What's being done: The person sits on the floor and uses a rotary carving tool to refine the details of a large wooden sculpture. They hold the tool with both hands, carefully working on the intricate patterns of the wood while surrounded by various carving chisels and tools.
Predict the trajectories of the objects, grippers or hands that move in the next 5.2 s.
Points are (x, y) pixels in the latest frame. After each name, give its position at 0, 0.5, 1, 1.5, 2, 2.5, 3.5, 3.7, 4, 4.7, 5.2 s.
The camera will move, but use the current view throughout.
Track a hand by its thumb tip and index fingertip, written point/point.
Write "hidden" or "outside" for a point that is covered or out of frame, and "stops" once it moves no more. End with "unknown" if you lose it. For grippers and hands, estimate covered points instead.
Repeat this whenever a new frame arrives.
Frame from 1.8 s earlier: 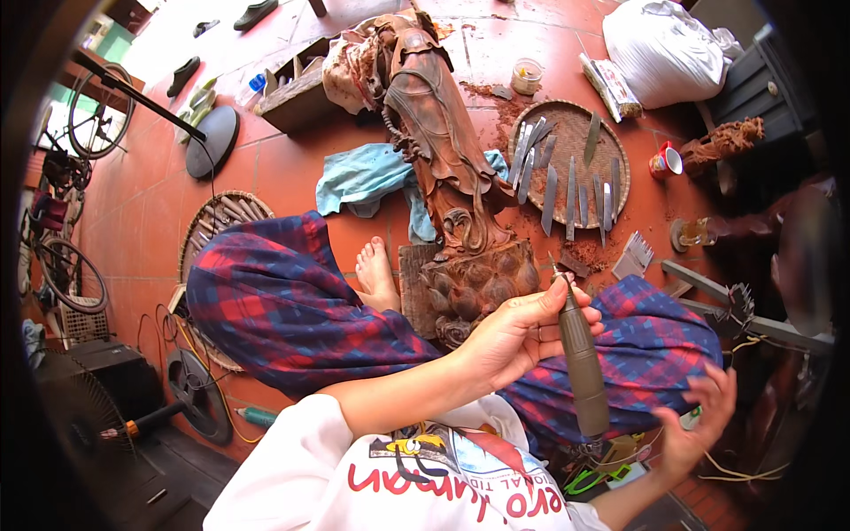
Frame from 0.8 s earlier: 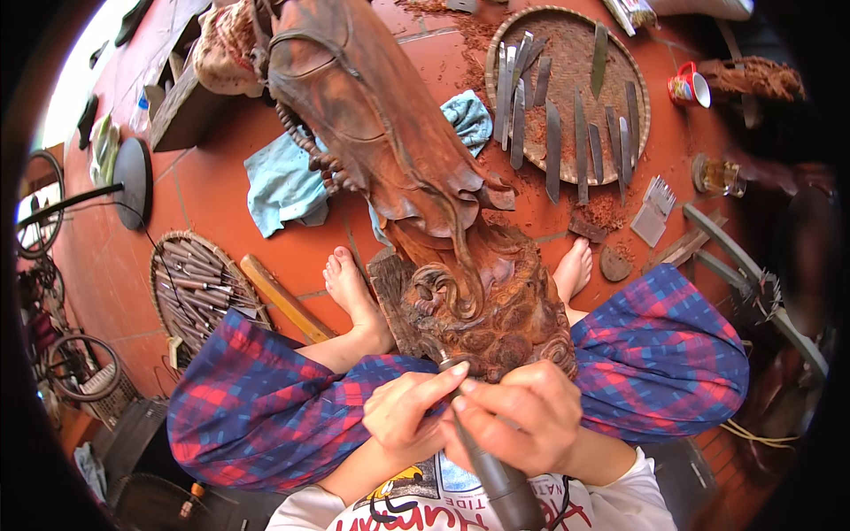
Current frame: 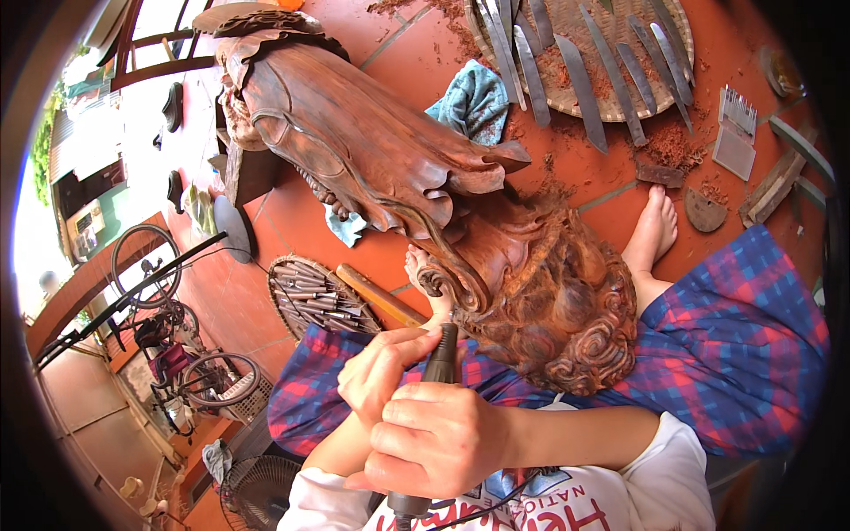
dark olive rotary carving tool: (426, 418) (427, 401) (435, 390) (455, 380) (469, 385) (474, 380) (458, 383) (454, 386) (462, 378) (451, 382) (452, 395)
left hand: (451, 347)/(426, 333) (471, 329)/(441, 326) (457, 327)/(446, 314) (445, 322)/(439, 303) (448, 330)/(439, 322) (452, 329)/(444, 318) (452, 329)/(442, 321) (446, 330)/(435, 320) (443, 326)/(435, 316) (449, 323)/(438, 317) (465, 337)/(444, 333)
right hand: (376, 468)/(399, 456) (370, 441)/(396, 434) (375, 427)/(395, 416) (386, 431)/(422, 419) (398, 439)/(448, 420) (407, 444)/(453, 417) (389, 438)/(419, 418) (376, 449)/(428, 427) (389, 428)/(427, 416) (390, 442)/(433, 430) (382, 444)/(410, 437)

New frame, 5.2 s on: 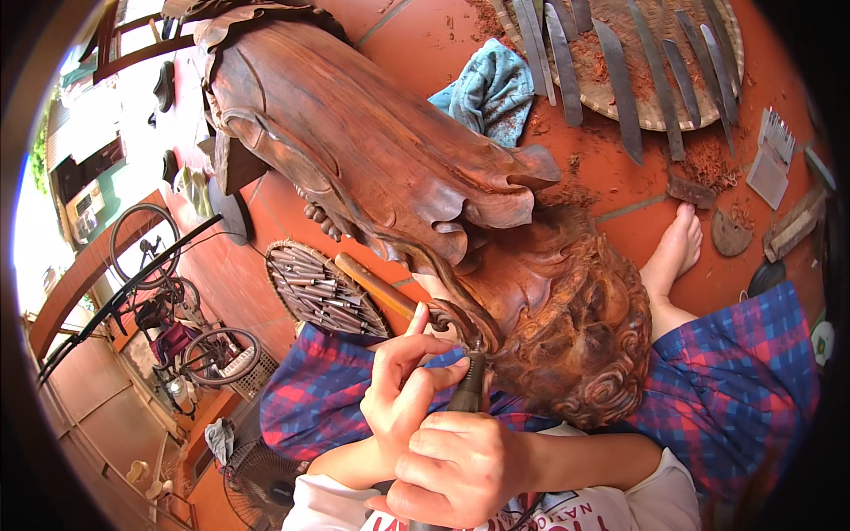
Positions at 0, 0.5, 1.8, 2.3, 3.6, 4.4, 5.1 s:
dark olive rotary carving tool: (454, 441) (447, 436) (438, 442) (425, 436) (434, 436) (431, 436) (455, 438)
left hand: (471, 372)/(449, 370) (462, 367)/(453, 355) (454, 377)/(456, 350) (446, 368)/(441, 342) (446, 370)/(441, 345) (455, 367)/(439, 343) (446, 373)/(441, 352)
right hand: (382, 489)/(411, 484) (373, 486)/(422, 481) (370, 477)/(391, 471) (366, 474)/(393, 473) (365, 484)/(394, 475) (352, 483)/(381, 470) (360, 504)/(388, 479)

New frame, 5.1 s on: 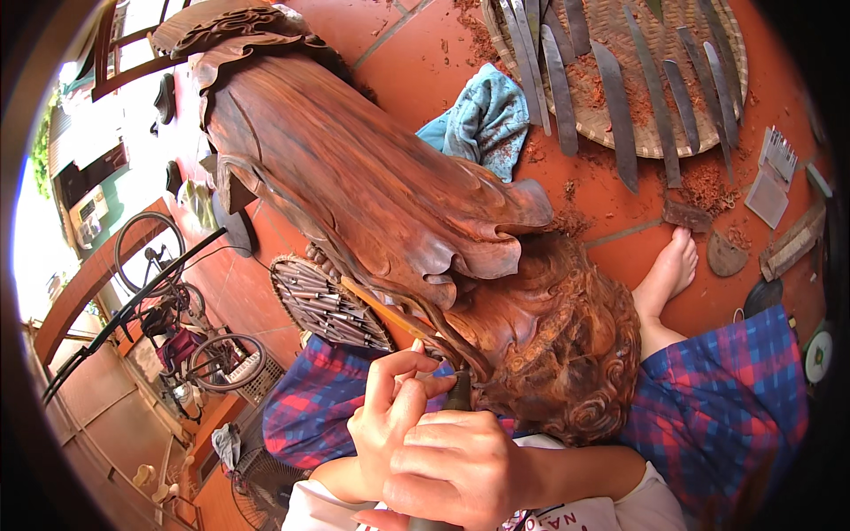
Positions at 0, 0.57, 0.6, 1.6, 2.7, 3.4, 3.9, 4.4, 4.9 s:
dark olive rotary carving tool: (446, 458) (451, 451) (452, 453) (465, 457) (450, 457) (440, 456) (446, 457) (456, 458) (453, 456)
left hand: (441, 396)/(436, 379) (434, 390)/(433, 365) (436, 392)/(434, 367) (454, 398)/(460, 372) (451, 401)/(453, 382) (458, 385)/(445, 390) (466, 389)/(454, 388) (476, 390)/(460, 390) (472, 396)/(461, 392)
right hand: (364, 515)/(387, 494) (362, 508)/(376, 485) (363, 505)/(387, 482) (393, 517)/(433, 492) (380, 518)/(397, 490) (392, 497)/(407, 487) (406, 488)/(417, 483) (403, 492)/(431, 487) (395, 497)/(428, 489)

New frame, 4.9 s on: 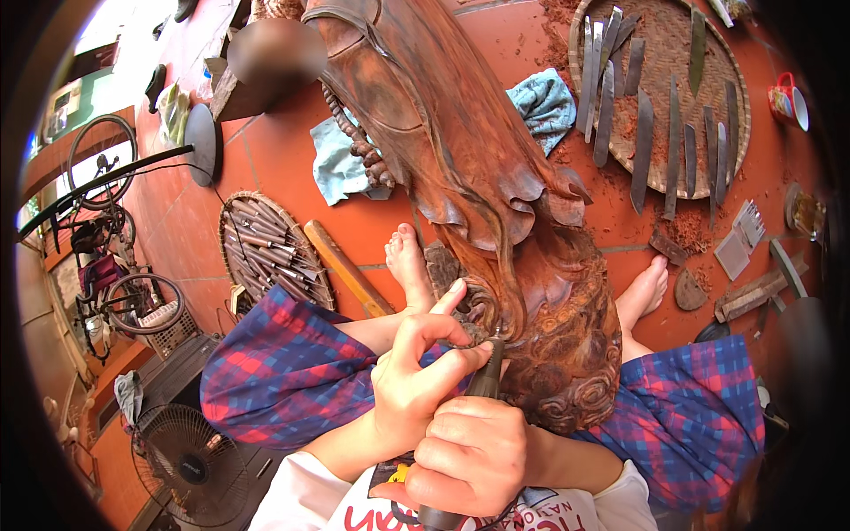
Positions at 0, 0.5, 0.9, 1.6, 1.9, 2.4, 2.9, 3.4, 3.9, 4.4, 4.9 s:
dark olive rotary carving tool: (467, 429) (459, 426) (521, 506) (585, 438) (569, 436) (567, 420) (569, 430) (619, 381) (626, 382) (590, 416) (563, 420)
left hand: (486, 363)/(481, 355) (483, 361)/(480, 356) (517, 446)/(535, 421) (542, 434)/(529, 334) (538, 428)/(524, 328) (550, 416)/(515, 306) (545, 429)/(514, 331) (569, 405)/(556, 297) (567, 416)/(555, 316) (554, 421)/(524, 322) (549, 424)/(517, 310)
right hand: (387, 485)/(437, 471) (382, 464)/(422, 465) (476, 474)/(507, 461) (544, 393)/(551, 360) (543, 382)/(532, 352) (542, 362)/(530, 329) (541, 381)/(542, 350) (566, 346)/(575, 309) (569, 360)/(583, 320) (556, 367)/(547, 339) (527, 359)/(525, 333)

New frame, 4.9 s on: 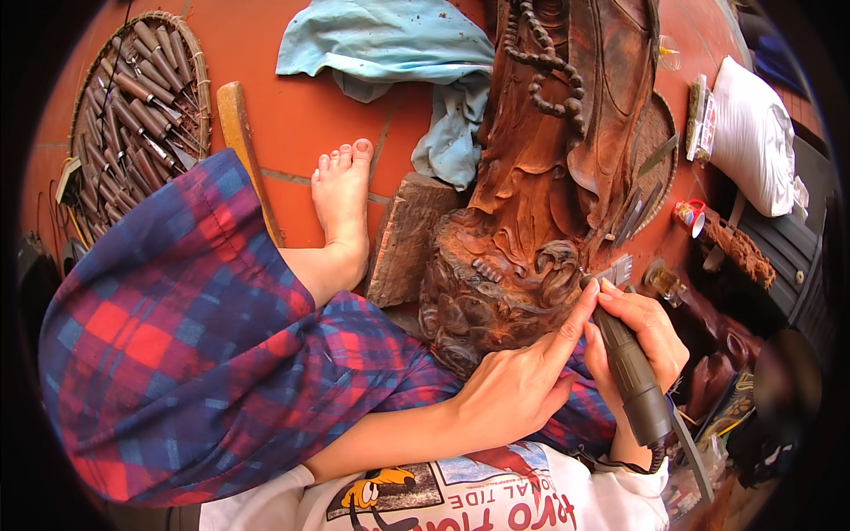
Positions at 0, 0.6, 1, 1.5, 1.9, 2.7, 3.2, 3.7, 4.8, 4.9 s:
dark olive rotary carving tool: (630, 366) (631, 368) (628, 368) (627, 367) (632, 368) (597, 371) (582, 380) (591, 406) (582, 394) (582, 394)
left hand: (557, 384)/(575, 283) (567, 403)/(563, 295) (567, 406)/(562, 298) (575, 398)/(564, 293) (569, 401)/(570, 295) (565, 353)/(563, 309) (562, 323)/(583, 331) (575, 367)/(588, 379) (565, 357)/(578, 369) (565, 358)/(577, 366)
right hand: (586, 324)/(608, 303) (579, 328)/(610, 320) (581, 328)/(605, 314) (584, 326)/(610, 313) (585, 329)/(616, 316) (578, 346)/(597, 329) (570, 371)/(606, 334) (563, 378)/(593, 337) (550, 370)/(577, 328) (550, 369)/(579, 328)

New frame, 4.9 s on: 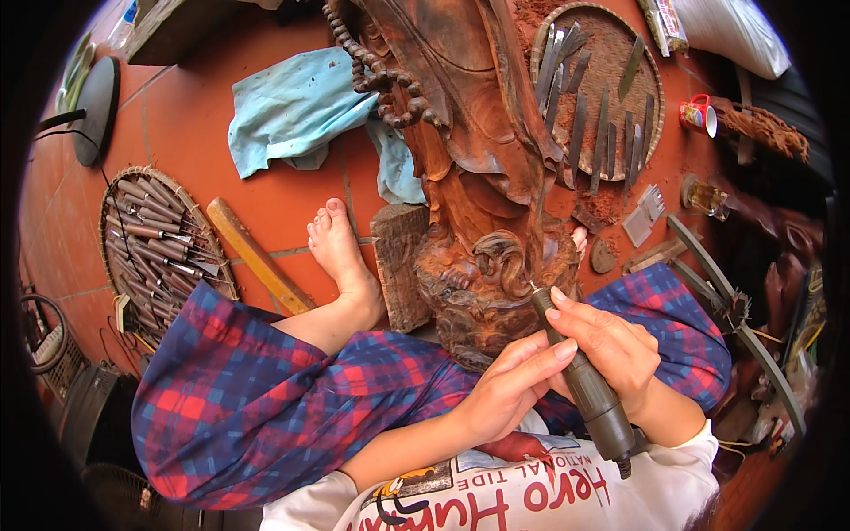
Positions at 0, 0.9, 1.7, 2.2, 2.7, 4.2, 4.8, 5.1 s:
dark olive rotary carving tool: (586, 378) (600, 367) (613, 355) (617, 350) (630, 322) (641, 308) (626, 322) (626, 328)
left hand: (556, 344)/(582, 346) (555, 333)/(595, 342) (578, 325)/(610, 339) (583, 323)/(608, 352) (583, 298)/(617, 308) (577, 365)/(550, 271) (574, 356)/(531, 259) (577, 376)/(533, 278)
right hand: (543, 359)/(557, 311) (548, 348)/(558, 296) (558, 336)/(569, 286) (568, 330)/(572, 291) (575, 298)/(584, 249) (573, 295)/(579, 261) (563, 293)/(573, 254) (557, 305)/(563, 269)

